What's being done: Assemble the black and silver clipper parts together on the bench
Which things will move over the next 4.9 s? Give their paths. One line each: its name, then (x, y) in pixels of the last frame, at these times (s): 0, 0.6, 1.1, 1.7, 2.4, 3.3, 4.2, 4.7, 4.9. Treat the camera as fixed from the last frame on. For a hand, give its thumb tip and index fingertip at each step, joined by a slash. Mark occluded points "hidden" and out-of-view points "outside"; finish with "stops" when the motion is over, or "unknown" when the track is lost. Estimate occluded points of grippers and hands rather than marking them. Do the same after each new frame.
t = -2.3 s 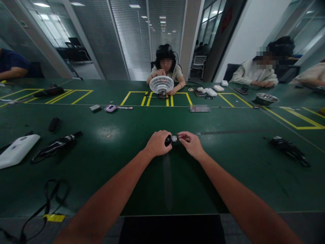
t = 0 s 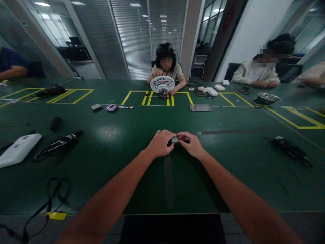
black and silver clipper body: (172, 141) (171, 141) (173, 140) (120, 144) (77, 142) (77, 138) (70, 143) stops
left hand: (173, 144)/(177, 137) (173, 144)/(177, 137) (177, 143)/(176, 136) (135, 137)/(134, 134) (89, 135)/(83, 133) (89, 135)/(82, 134) (173, 134)/(173, 135) (176, 138)/(172, 142) (174, 137)/(172, 141)
right hand: (180, 141)/(176, 136) (180, 141)/(177, 135) (183, 139)/(179, 133) (182, 141)/(178, 136) (182, 141)/(178, 138) (183, 142)/(178, 139) (185, 139)/(180, 135) (188, 138)/(182, 131) (198, 134)/(193, 126)

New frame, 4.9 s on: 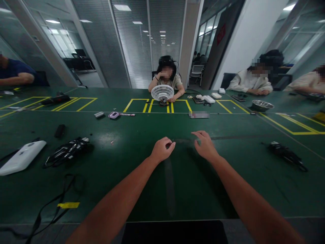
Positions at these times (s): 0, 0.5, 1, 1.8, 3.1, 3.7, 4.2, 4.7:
black and silver clipper body: (287, 155) (287, 155) (279, 149) (198, 132) (181, 140) (183, 142) (188, 146) (189, 146)
small black cap: hidden (91, 130) (91, 130) (91, 130) (106, 121) (124, 127) (146, 135) (109, 141)
left hand: (175, 143)/(172, 147) (173, 142)/(171, 147) (173, 142)/(171, 147) (173, 142)/(171, 146) (106, 121)/(100, 125) unknown
right hand: (197, 140)/(192, 132) (266, 142)/(280, 142) (268, 145)/(277, 143) (197, 135)/(196, 126) (181, 146)/(179, 136) (182, 147)/(179, 138) (185, 150)/(181, 139) (185, 150)/(182, 139)

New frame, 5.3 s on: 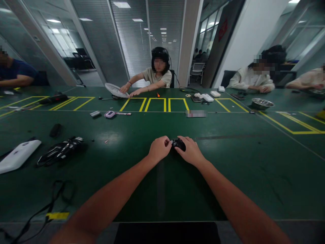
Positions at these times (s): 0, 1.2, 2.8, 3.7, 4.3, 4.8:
black and silver clipper body: (180, 144) (175, 147) (170, 149) (169, 148) (168, 147) (166, 145)
small black cap: (259, 142) (259, 142) (259, 142) (244, 138) (234, 135) (177, 139)
left hand: (171, 143)/(170, 144) (170, 152)/(173, 143) (173, 153)/(174, 145) (172, 152)/(172, 144) (171, 152)/(171, 144) (168, 149)/(168, 141)
right hand: (177, 147)/(178, 137) (179, 150)/(175, 144) (180, 147)/(178, 137) unknown

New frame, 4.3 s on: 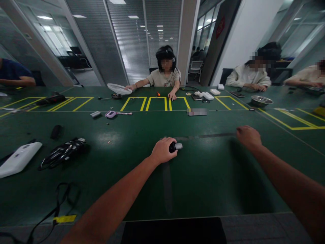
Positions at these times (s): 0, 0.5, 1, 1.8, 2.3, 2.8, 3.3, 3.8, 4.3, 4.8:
black and silver clipper body: (174, 146) (171, 143) (170, 145) (169, 144) (170, 145) (172, 145) (171, 146) (167, 145) (107, 145) (83, 150)
small black cap: (237, 132) (181, 137) (181, 142) (179, 143) (180, 143) (179, 144) (178, 145) hidden hidden hidden
left hand: (177, 151)/(177, 143) (173, 148)/(173, 141) (173, 148)/(173, 140) (172, 147)/(173, 140) (173, 148)/(173, 140) (174, 149)/(175, 142) (177, 148)/(177, 143) (173, 146)/(173, 141) (116, 141)/(113, 142) (95, 143)/(88, 142)
right hand: (237, 131)/(235, 131) (181, 138)/(179, 137) (181, 141)/(183, 141) (180, 144)/(180, 143) (181, 144)/(181, 143) (180, 145)/(179, 144) (179, 146)/(178, 145) (180, 144)/(180, 141) stops

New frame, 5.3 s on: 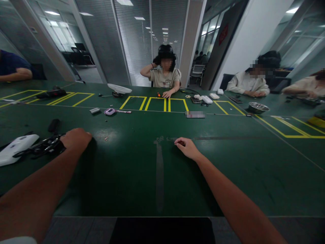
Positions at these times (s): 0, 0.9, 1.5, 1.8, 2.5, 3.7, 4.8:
black and silver clipper body: (79, 142) (74, 143) (74, 143) (74, 143) (74, 143) (77, 142) (161, 134)
left hand: (91, 134)/(81, 136) (109, 126)/(104, 126) (163, 145)/(164, 147) (160, 145)/(161, 146) (162, 143)/(159, 149) (84, 143)/(75, 139) (168, 139)/(165, 132)
right hand: (177, 144)/(175, 144) (176, 144)/(174, 144) (176, 144)/(173, 144) (176, 144)/(173, 144) (176, 144)/(173, 144) (177, 145)/(174, 145) (178, 140)/(175, 135)

